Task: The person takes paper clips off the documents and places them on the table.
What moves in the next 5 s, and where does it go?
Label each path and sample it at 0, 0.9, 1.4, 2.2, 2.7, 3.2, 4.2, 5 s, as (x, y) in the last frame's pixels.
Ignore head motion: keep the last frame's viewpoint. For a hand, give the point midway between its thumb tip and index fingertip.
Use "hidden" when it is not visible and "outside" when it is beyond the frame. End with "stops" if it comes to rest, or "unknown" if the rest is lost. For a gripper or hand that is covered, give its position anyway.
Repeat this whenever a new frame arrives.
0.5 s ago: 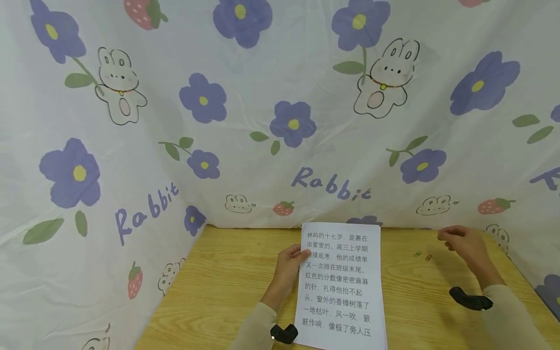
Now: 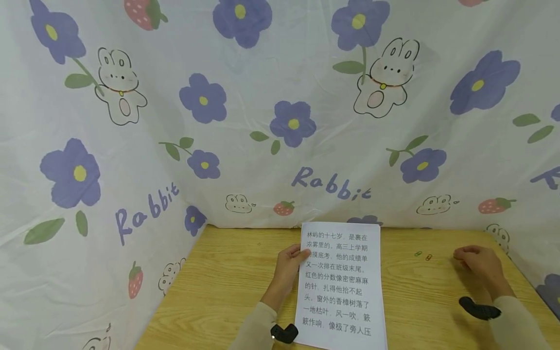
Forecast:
left hand: (303, 246) (303, 246) (302, 246) (303, 245) (303, 245) (304, 245) (305, 257) unknown
right hand: (446, 249) (448, 255) (447, 256) (431, 248) (398, 241) (371, 253) (370, 262) unknown

